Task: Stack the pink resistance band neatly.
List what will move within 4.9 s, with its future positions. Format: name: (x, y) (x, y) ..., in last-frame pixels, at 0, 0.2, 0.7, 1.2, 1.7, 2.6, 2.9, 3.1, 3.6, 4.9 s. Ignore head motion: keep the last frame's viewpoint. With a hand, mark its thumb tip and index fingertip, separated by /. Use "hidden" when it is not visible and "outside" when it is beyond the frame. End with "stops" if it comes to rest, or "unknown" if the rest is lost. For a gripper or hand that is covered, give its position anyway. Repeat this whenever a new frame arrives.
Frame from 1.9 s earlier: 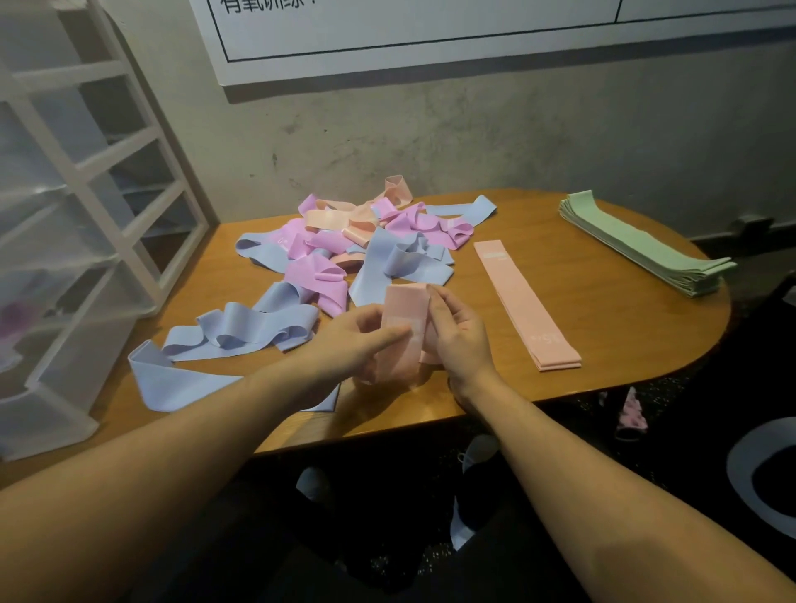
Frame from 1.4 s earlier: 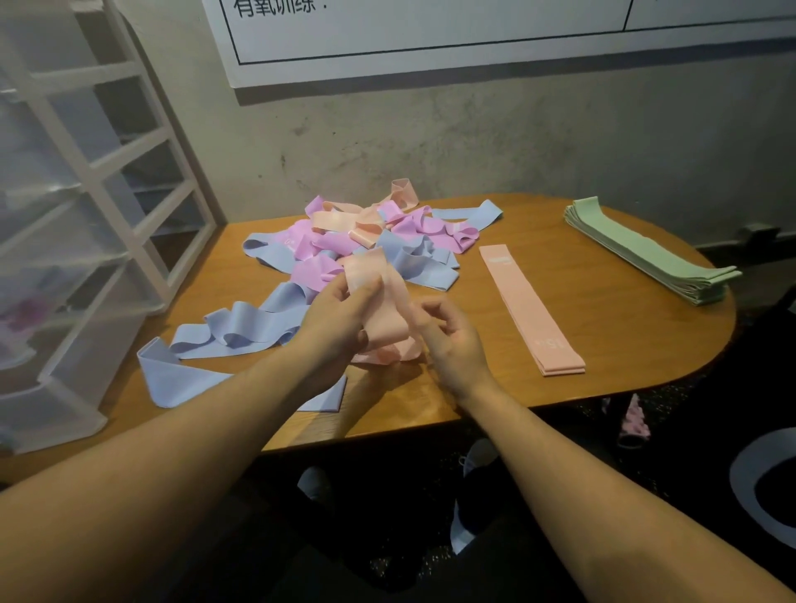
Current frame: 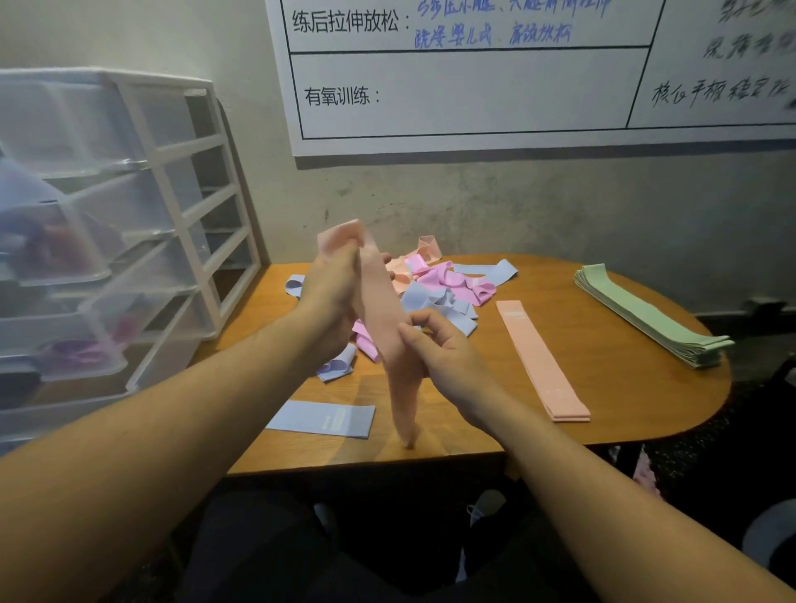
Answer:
pink resistance band: (388, 329) (394, 336) (409, 331) (459, 322) (521, 329) (527, 356) (529, 361) (524, 367) (522, 375) (542, 351)
left hand: (358, 242)/(378, 251) (365, 263)/(387, 269) (378, 263)/(390, 262) (431, 252)/(439, 260) (492, 280)/(490, 262) (507, 295)/(499, 292) (506, 300)/(500, 286) (504, 300)/(502, 284) (496, 297)/(499, 287) (424, 323)/(432, 317)
right hand: (399, 322)/(392, 330) (406, 325)/(403, 326) (418, 337)/(415, 350) (491, 342)/(484, 352) (557, 379)/(557, 358) (555, 388)/(561, 387) (563, 356)/(566, 365) (556, 344)/(555, 347) (551, 336)/(548, 338) (498, 325)/(493, 318)

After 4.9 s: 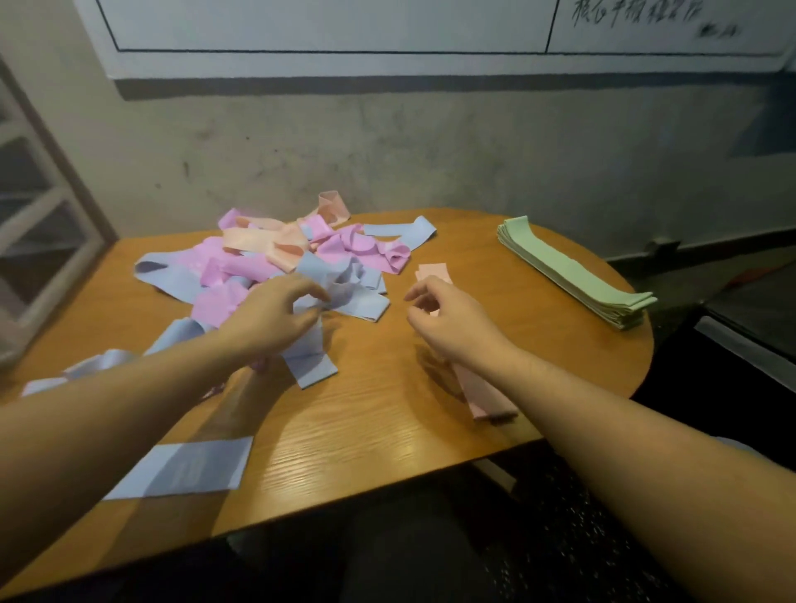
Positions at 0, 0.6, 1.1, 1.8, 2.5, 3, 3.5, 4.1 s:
pink resistance band: (267, 239) (267, 239) (263, 238) (260, 254) (283, 310) (295, 321) (311, 368) (320, 405)
left hand: (318, 309)/(328, 300) (253, 321)/(258, 313) (245, 315)/(241, 282) (241, 317)/(238, 280) (241, 320)/(258, 295) (265, 335)/(278, 302) (277, 381)/(274, 372) (263, 402)/(253, 421)
right hand: (408, 306)/(402, 296) (280, 299)/(264, 290) (266, 255)/(270, 228) (260, 289)/(259, 286) (261, 323)/(274, 306) (289, 359)/(302, 349) (309, 395)/(298, 378) (317, 373)/(334, 354)

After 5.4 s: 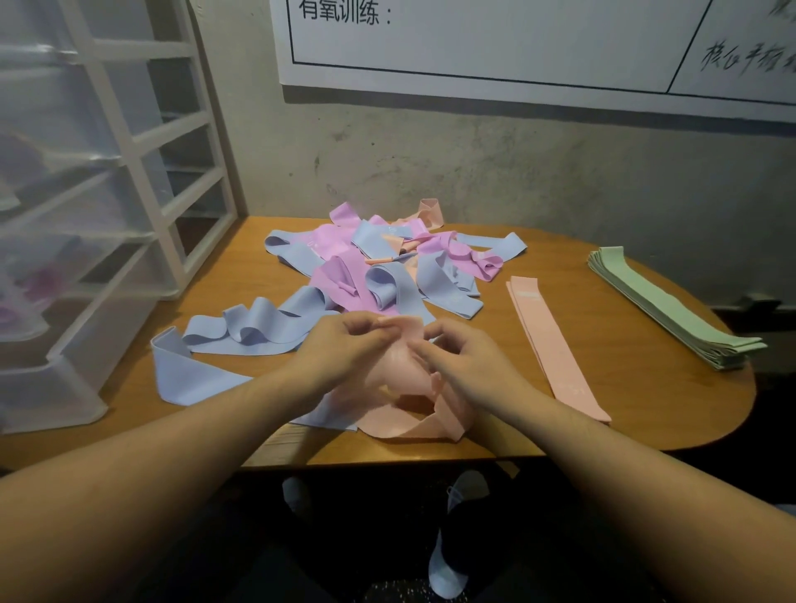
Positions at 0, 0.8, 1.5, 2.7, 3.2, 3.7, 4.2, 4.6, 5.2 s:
pink resistance band: (404, 379) (418, 342) (504, 366) (506, 304) (546, 326) (568, 323) (538, 339) (536, 341) (539, 350)
left hand: (395, 324)/(400, 325) (406, 210)/(435, 227) (508, 176)/(562, 181) (508, 213)/(536, 220) (539, 241)/(537, 228) (553, 249)/(555, 240) (528, 264)/(521, 262) (527, 276)/(516, 267) (517, 293)/(515, 279)
right hand: (410, 341)/(412, 343) (440, 259)/(447, 245) (543, 206)/(522, 197) (544, 310)/(540, 294) (584, 356)/(579, 353) (601, 368)/(600, 347) (563, 370)/(571, 327) (567, 375)/(561, 367) (590, 410)/(581, 404)

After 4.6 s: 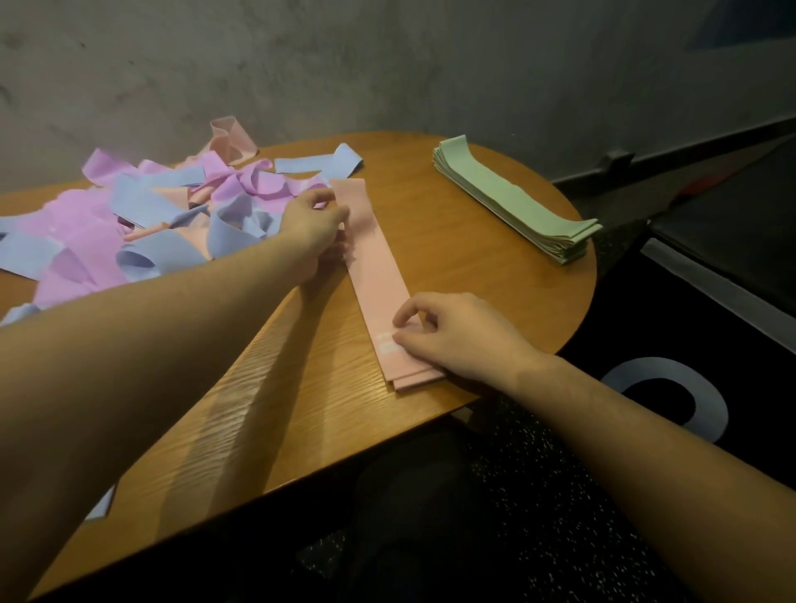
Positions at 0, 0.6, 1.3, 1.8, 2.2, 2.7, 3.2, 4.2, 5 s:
pink resistance band: (379, 281) (384, 292) (391, 300) (322, 326) stops
pink resistance band: (195, 235) (195, 235) (195, 235) (195, 235) (195, 235) (195, 235) (167, 229) (186, 250) (207, 317)
left hand: (346, 205)/(335, 194) (342, 228)/(341, 210) (347, 230)/(345, 210) (281, 270)/(290, 264) (139, 315)/(147, 294) (117, 289)/(124, 247) (112, 292)/(152, 289) (118, 294)/(155, 300) (146, 309)/(158, 313)
right hand: (393, 331)/(391, 318) (414, 372)/(408, 364) (415, 353)/(415, 344) (332, 316)/(328, 314) (212, 322)/(203, 310) (169, 256)/(153, 238) (166, 225)/(147, 220) (166, 258)/(205, 265) (218, 312)/(211, 308)

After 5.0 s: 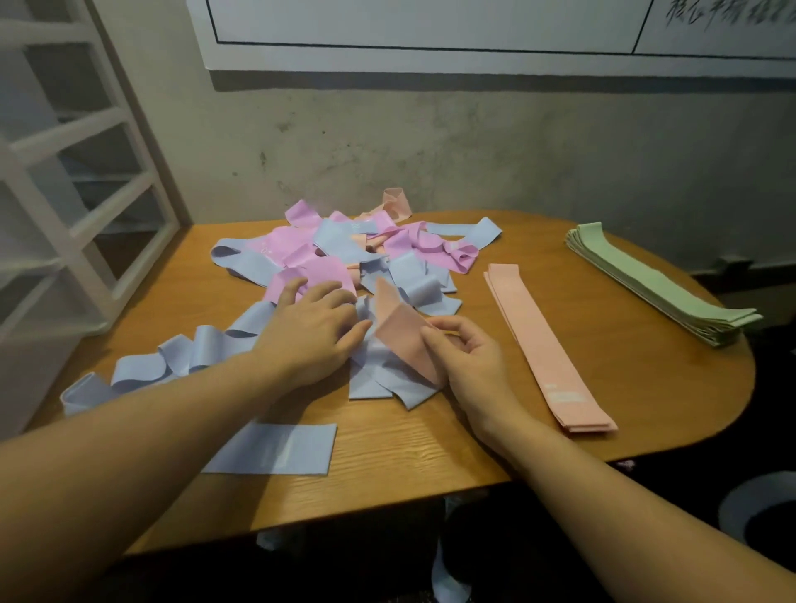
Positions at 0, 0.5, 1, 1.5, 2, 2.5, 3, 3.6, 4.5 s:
pink resistance band: (404, 333) (449, 382) (460, 398) (460, 416) (488, 425) (504, 398) (513, 359) (531, 357) (560, 329)
left hand: (365, 318)/(352, 326) (398, 342)/(396, 340) (440, 337)/(453, 340) (427, 333)/(437, 338) (504, 331)/(497, 350) (510, 353)/(499, 353) (496, 295)/(496, 290) (480, 246)/(488, 241) (514, 259)/(508, 233)
right hand: (424, 329)/(420, 325) (472, 340)/(465, 340) (472, 340)/(463, 341) (445, 390)/(452, 361) (508, 359)/(482, 356) (513, 339)/(518, 331) (543, 324)/(531, 321) (544, 327)/(536, 335) (592, 355)/(601, 300)

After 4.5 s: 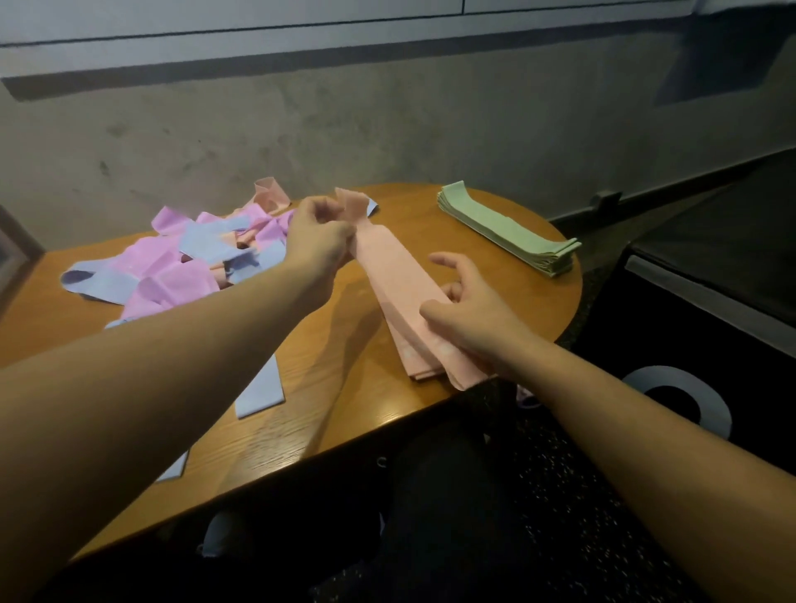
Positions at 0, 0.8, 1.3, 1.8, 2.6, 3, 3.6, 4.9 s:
pink resistance band: (405, 288) (395, 312) (394, 310) (401, 323) (411, 336) (408, 328) (401, 309) (391, 271)
left hand: (351, 232)/(339, 208) (364, 246)/(360, 226) (361, 241)/(354, 227) (354, 247)/(351, 223) (361, 251)/(362, 231) (361, 248)/(368, 232) (405, 312)/(404, 297) (236, 301)/(225, 271)
right hand: (417, 307)/(426, 256) (406, 327)/(399, 316) (408, 339)/(407, 336) (411, 278)/(407, 274) (389, 238)/(389, 221) (399, 252)/(401, 235) (430, 307)/(426, 302) (272, 275)/(261, 269)

